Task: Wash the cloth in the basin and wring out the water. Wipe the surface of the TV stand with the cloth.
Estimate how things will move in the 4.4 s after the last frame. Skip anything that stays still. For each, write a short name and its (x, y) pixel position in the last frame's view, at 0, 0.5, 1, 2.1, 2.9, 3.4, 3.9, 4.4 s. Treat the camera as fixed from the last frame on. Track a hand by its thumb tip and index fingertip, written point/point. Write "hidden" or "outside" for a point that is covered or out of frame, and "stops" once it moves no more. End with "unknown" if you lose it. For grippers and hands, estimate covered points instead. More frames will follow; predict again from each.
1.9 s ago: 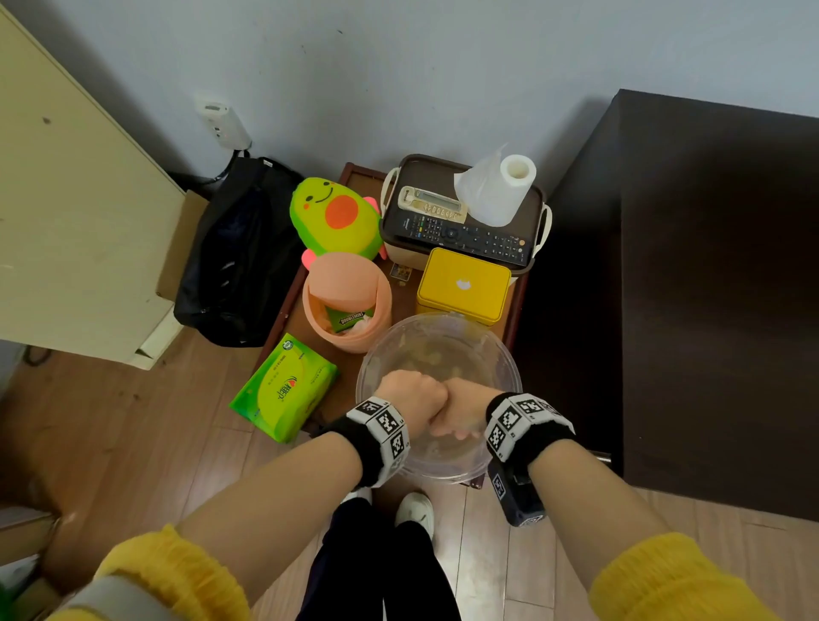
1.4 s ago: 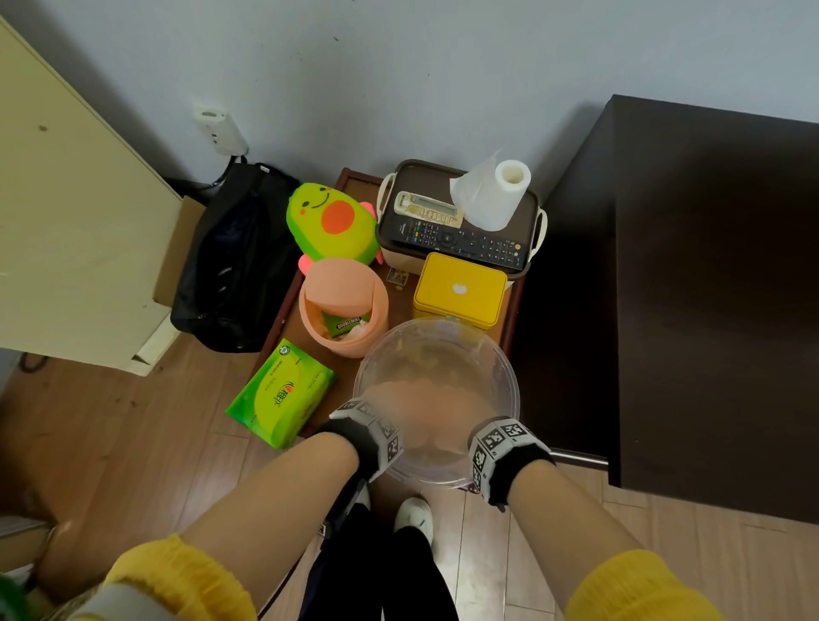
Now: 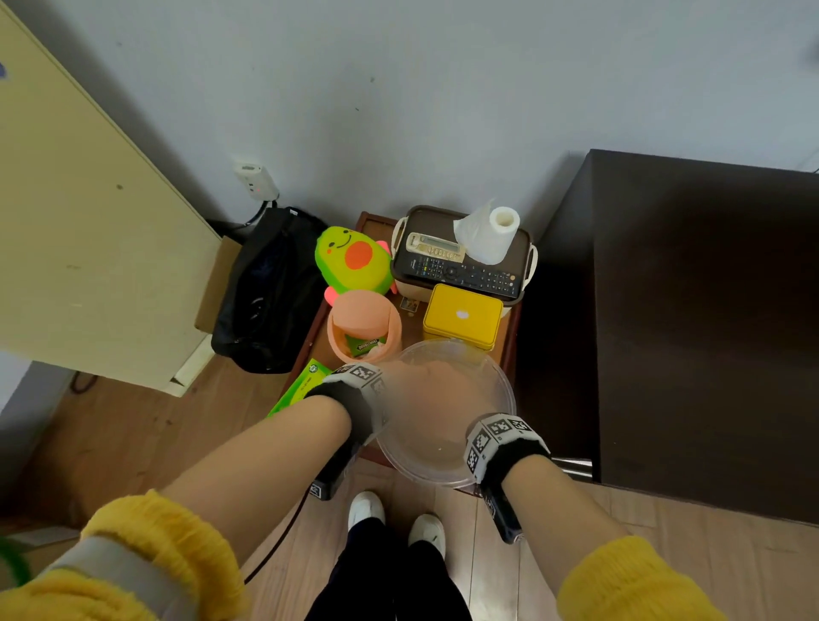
pink and grey cloth: hidden (430, 380) (422, 361) (592, 278) outside outside outside outside
left hand: (420, 408)/(419, 385) (408, 391)/(414, 356) (408, 382)/(410, 341) (568, 246)/(566, 247) outside outside outside outside
right hand: (420, 412)/(424, 382) (410, 411)/(418, 362) (429, 362)/(430, 368) (567, 284)/(603, 280) outside outside outside outside

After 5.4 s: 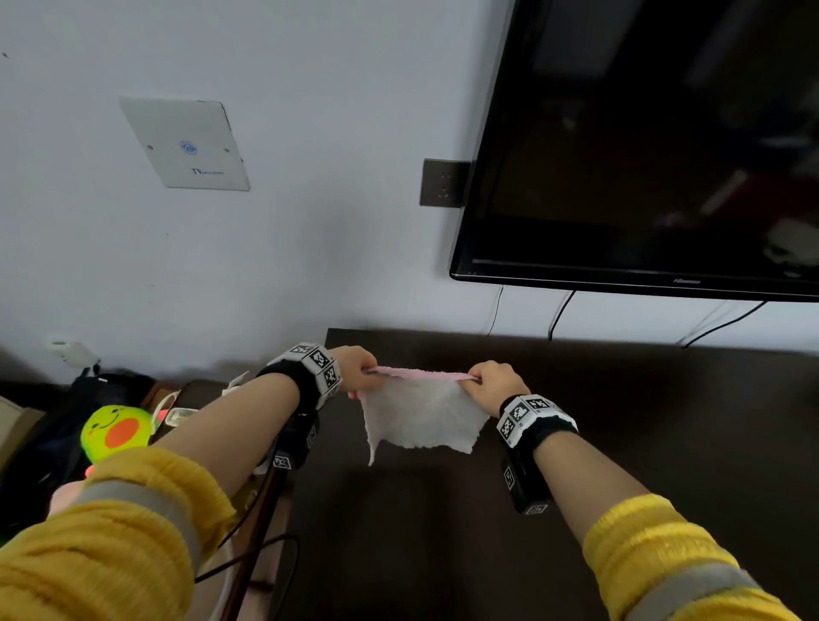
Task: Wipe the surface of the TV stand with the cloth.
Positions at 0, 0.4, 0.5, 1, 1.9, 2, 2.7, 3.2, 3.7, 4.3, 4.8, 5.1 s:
pink and grey cloth: (421, 410) (428, 388) (429, 405) (418, 399) (365, 584) (364, 585) (374, 542) (340, 607) (349, 551) (366, 391) (375, 342) (389, 345)
left hand: (381, 379)/(362, 384) (382, 367)/(371, 380) (378, 374)/(368, 386) (352, 363)/(362, 369) outside outside (362, 563)/(376, 522) outside/(338, 594) (336, 556)/(339, 520) (361, 392)/(361, 374) (371, 345)/(372, 327) (388, 352)/(384, 332)
right hand: (466, 378)/(467, 388) (491, 393)/(474, 390) (491, 405)/(476, 403) (490, 388)/(476, 388) outside outside (376, 562)/(381, 523) outside/(351, 581) (350, 550)/(364, 525) (365, 394)/(372, 372) (374, 342)/(378, 325) (389, 347)/(392, 329)

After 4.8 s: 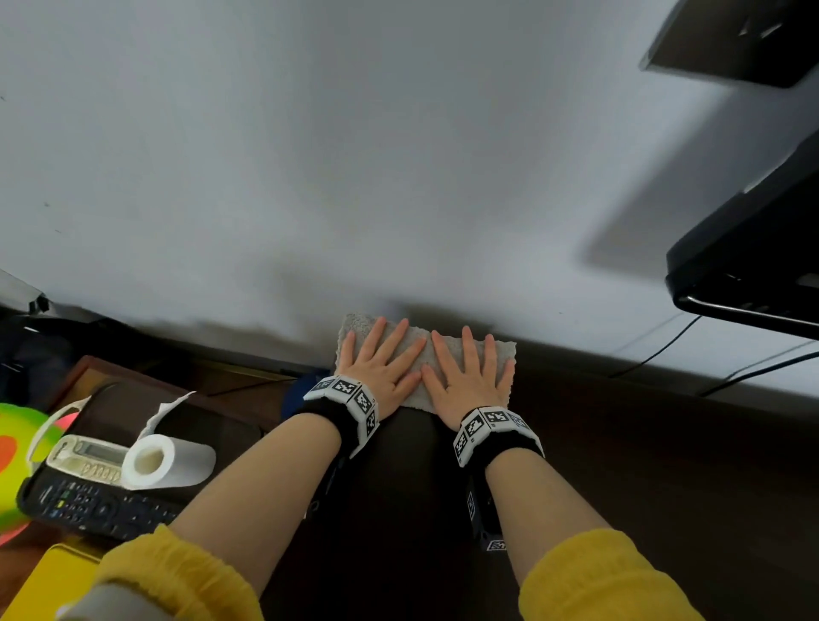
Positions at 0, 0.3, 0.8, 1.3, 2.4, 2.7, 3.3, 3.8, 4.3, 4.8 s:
pink and grey cloth: (426, 365) (451, 375) (483, 446) outside outside outside (612, 444) (663, 433) (709, 525) outside
left hand: (418, 372)/(423, 333) (447, 392)/(445, 347) (480, 469)/(480, 411) outside outside outside (616, 454)/(607, 409) (664, 444)/(649, 395) (714, 538)/(692, 476) outside
right hand: (424, 366)/(435, 331) (451, 382)/(461, 343) (485, 454)/(495, 408) outside outside outside (619, 448)/(619, 405) (674, 443)/(668, 396) (725, 540)/(712, 485) outside

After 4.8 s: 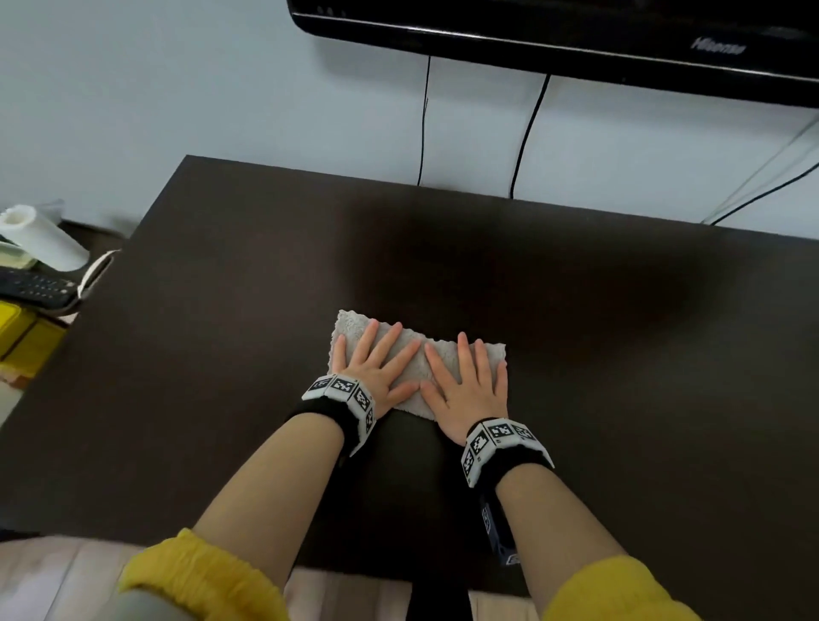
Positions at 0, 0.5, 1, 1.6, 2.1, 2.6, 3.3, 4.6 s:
pink and grey cloth: (418, 373) (392, 532) (450, 504) (496, 353) (522, 242) (547, 221) (556, 308) (626, 514)
left hand: (417, 377)/(418, 335) (390, 553)/(388, 483) (449, 530)/(447, 464) (503, 370)/(495, 325) (529, 251)/(518, 221) (552, 223)/(542, 198) (561, 317)/(553, 282) (619, 507)/(582, 473)
right hand: (425, 378)/(431, 339) (400, 546)/(413, 482) (453, 518)/(467, 456) (501, 360)/(508, 321) (526, 245)/(528, 217) (553, 225)/(553, 198) (562, 311)/(566, 275) (633, 517)/(617, 477)

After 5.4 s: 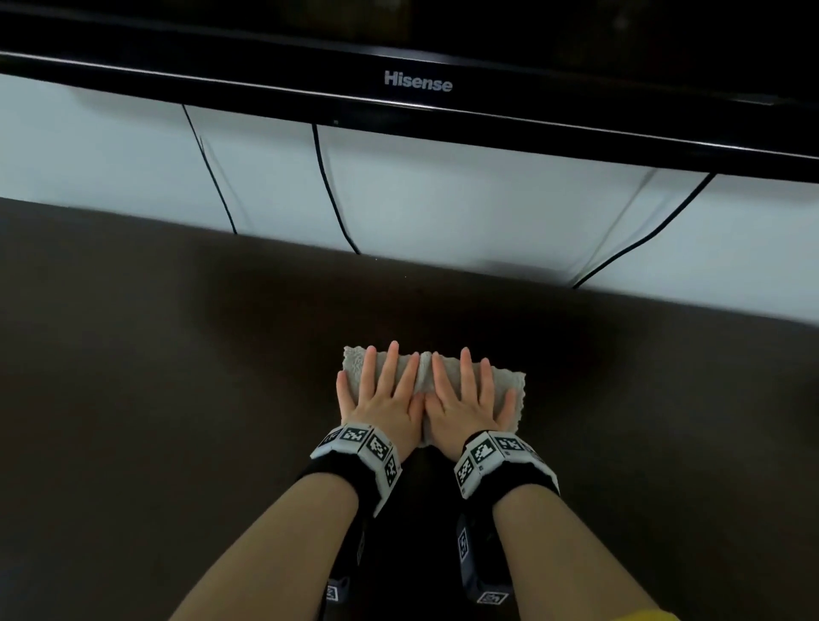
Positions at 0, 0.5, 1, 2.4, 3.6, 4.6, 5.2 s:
pink and grey cloth: (429, 398) (455, 301) (495, 327) outside (657, 359) (662, 517) outside
left hand: (428, 405)/(416, 356) (451, 291)/(445, 265) (488, 319)/(482, 286) outside (653, 360)/(647, 330) (647, 510)/(632, 493) outside
right hand: (421, 407)/(432, 357) (456, 293)/(460, 267) (493, 325)/(504, 294) outside (670, 351)/(659, 331) (684, 573)/(693, 557) outside

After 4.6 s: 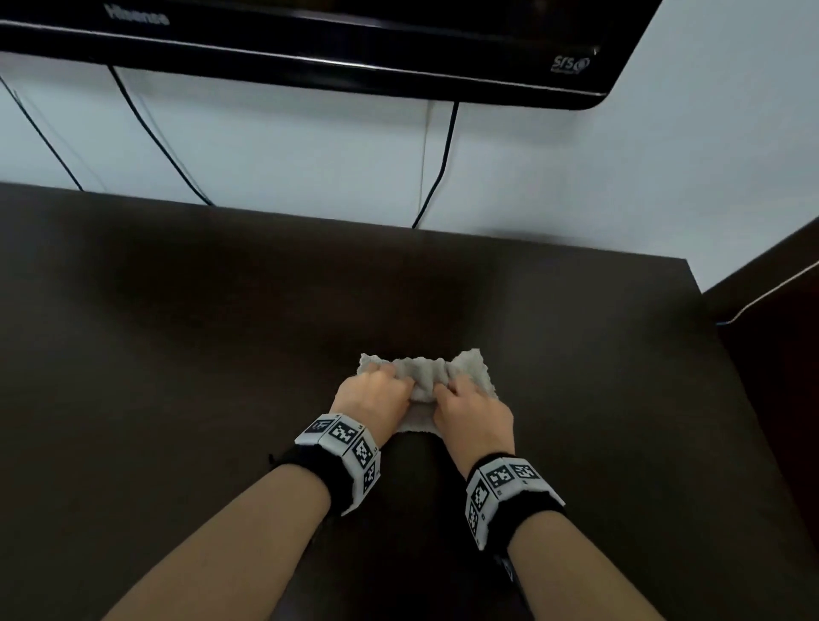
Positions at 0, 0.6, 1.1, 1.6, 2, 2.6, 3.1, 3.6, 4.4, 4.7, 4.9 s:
pink and grey cloth: (425, 391) outside (462, 609) (498, 373) (517, 269) (549, 293) (571, 409) (592, 597) (674, 586) (643, 470) (623, 387)
left hand: (406, 383)/(406, 375) outside (454, 619)/(458, 541) (503, 376)/(492, 341) (522, 264)/(510, 239) (552, 290)/(540, 261) (569, 408)/(560, 369) (611, 608)/(568, 528) (687, 590)/(649, 521) (641, 471)/(628, 422) (627, 389)/(614, 352)
right hand: (445, 434)/(444, 417) outside (466, 606)/(474, 566) (495, 384)/(503, 339) (526, 266)/(523, 241) (558, 287)/(556, 262) (578, 402)/(574, 363) (598, 595)/(583, 522) (702, 602)/(666, 523) (655, 473)/(646, 426) (628, 389)/(625, 350)

